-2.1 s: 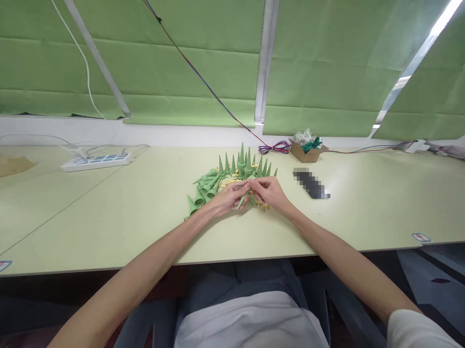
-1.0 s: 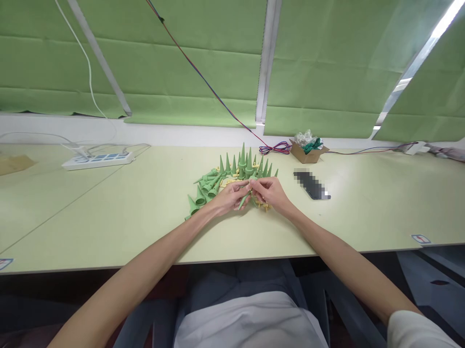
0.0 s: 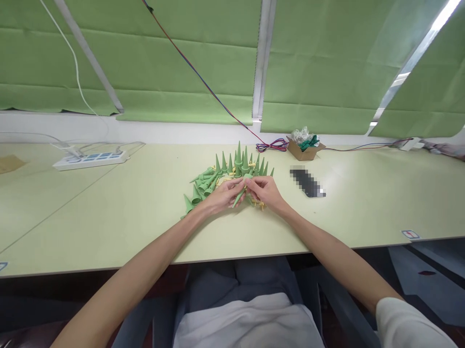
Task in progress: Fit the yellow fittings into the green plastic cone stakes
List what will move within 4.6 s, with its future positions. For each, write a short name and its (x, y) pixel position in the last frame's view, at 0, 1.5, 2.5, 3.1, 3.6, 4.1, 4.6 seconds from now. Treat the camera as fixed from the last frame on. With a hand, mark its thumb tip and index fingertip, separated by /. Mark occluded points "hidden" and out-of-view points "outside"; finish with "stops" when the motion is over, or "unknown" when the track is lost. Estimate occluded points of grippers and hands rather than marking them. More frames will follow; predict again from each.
green plastic cone stake: (240, 195) (240, 183) (232, 185) stops
left hand: (248, 182)/(252, 189) (244, 179)/(248, 172) (239, 189)/(227, 194) (233, 169)/(224, 185) (241, 186)/(233, 185) (236, 174)/(225, 171) (246, 185)/(244, 185)
right hand: (244, 180)/(251, 194) (248, 173)/(250, 192) (255, 189)/(257, 194) (257, 193)/(259, 196) (250, 187)/(252, 192) (247, 181)/(249, 184) (246, 180)/(249, 182)

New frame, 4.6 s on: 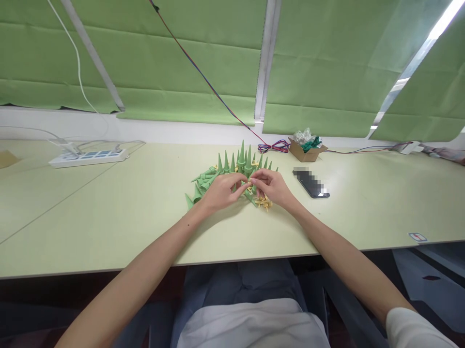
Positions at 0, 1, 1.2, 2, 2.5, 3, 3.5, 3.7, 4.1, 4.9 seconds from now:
left hand: (250, 185)/(247, 185) (240, 173)/(241, 176) (242, 177)/(238, 164) (241, 178)/(237, 185) (244, 177)/(239, 184) (247, 178)/(240, 185) (248, 181)/(242, 185) (248, 182)/(243, 185) (249, 182)/(243, 184) (247, 178)/(242, 185)
right hand: (250, 180)/(252, 182) (252, 176)/(253, 179) (251, 178)/(252, 180) (249, 185)/(249, 188) (248, 185)/(248, 188) (246, 187)/(246, 190) (247, 187)/(246, 188) (247, 186)/(247, 188) (246, 182)/(250, 192) (246, 187)/(246, 188)

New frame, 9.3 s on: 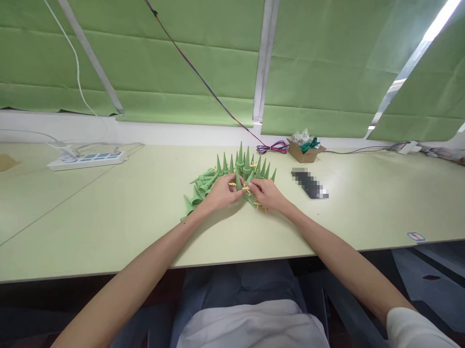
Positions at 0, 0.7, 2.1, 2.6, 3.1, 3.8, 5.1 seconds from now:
green plastic cone stake: (238, 182) (238, 184) (239, 184) (234, 178) (232, 180) (234, 185) (227, 149)
small yellow fitting: (246, 189) (245, 190) (246, 185) (241, 182) (240, 179) (241, 181) hidden
left hand: (249, 190)/(245, 187) (248, 191)/(244, 188) (244, 189)/(245, 186) (240, 184)/(240, 181) (238, 180)/(241, 178) (239, 185)/(242, 184) (233, 152)/(228, 156)
right hand: (248, 184)/(258, 193) (248, 186)/(254, 194) (247, 181)/(257, 193) (245, 181)/(256, 194) (226, 217)/(235, 221) stops

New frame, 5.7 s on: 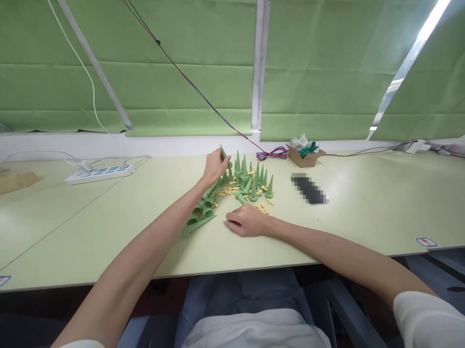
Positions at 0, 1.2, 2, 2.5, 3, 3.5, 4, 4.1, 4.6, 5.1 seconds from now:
green plastic cone stake: (224, 158) (224, 173) (223, 175) (223, 175) (224, 175) (223, 179) stops
left hand: (230, 156)/(225, 161) (228, 171)/(223, 175) (228, 172)/(225, 177) (228, 173)/(224, 178) (228, 176)/(225, 179) (231, 165)/(229, 165) (232, 164)/(232, 166) stops

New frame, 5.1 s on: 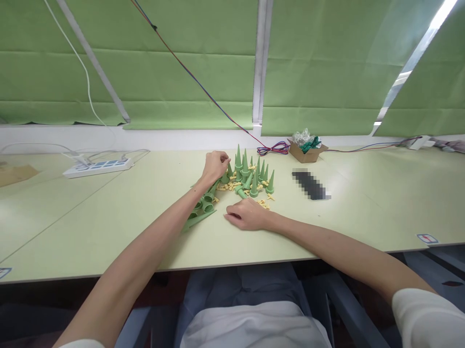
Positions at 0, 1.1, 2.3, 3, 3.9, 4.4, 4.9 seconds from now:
green plastic cone stake: (229, 168) (229, 166) (227, 198) (234, 199) (237, 197) (237, 198) (236, 191)
small yellow fitting: hidden hidden hidden hidden hidden (256, 206) (251, 198)
left hand: (231, 159)/(231, 163) (230, 155)/(231, 158) (236, 181)/(230, 186) (241, 185)/(235, 193) (242, 186)/(236, 193) (243, 189)/(237, 194) (243, 194)/(238, 198)
right hand: (227, 216)/(237, 220) (226, 216)/(236, 221) (244, 190)/(254, 199) (256, 191)/(259, 197) (257, 204)/(259, 206) (258, 206)/(258, 209) (252, 200)/(253, 202)

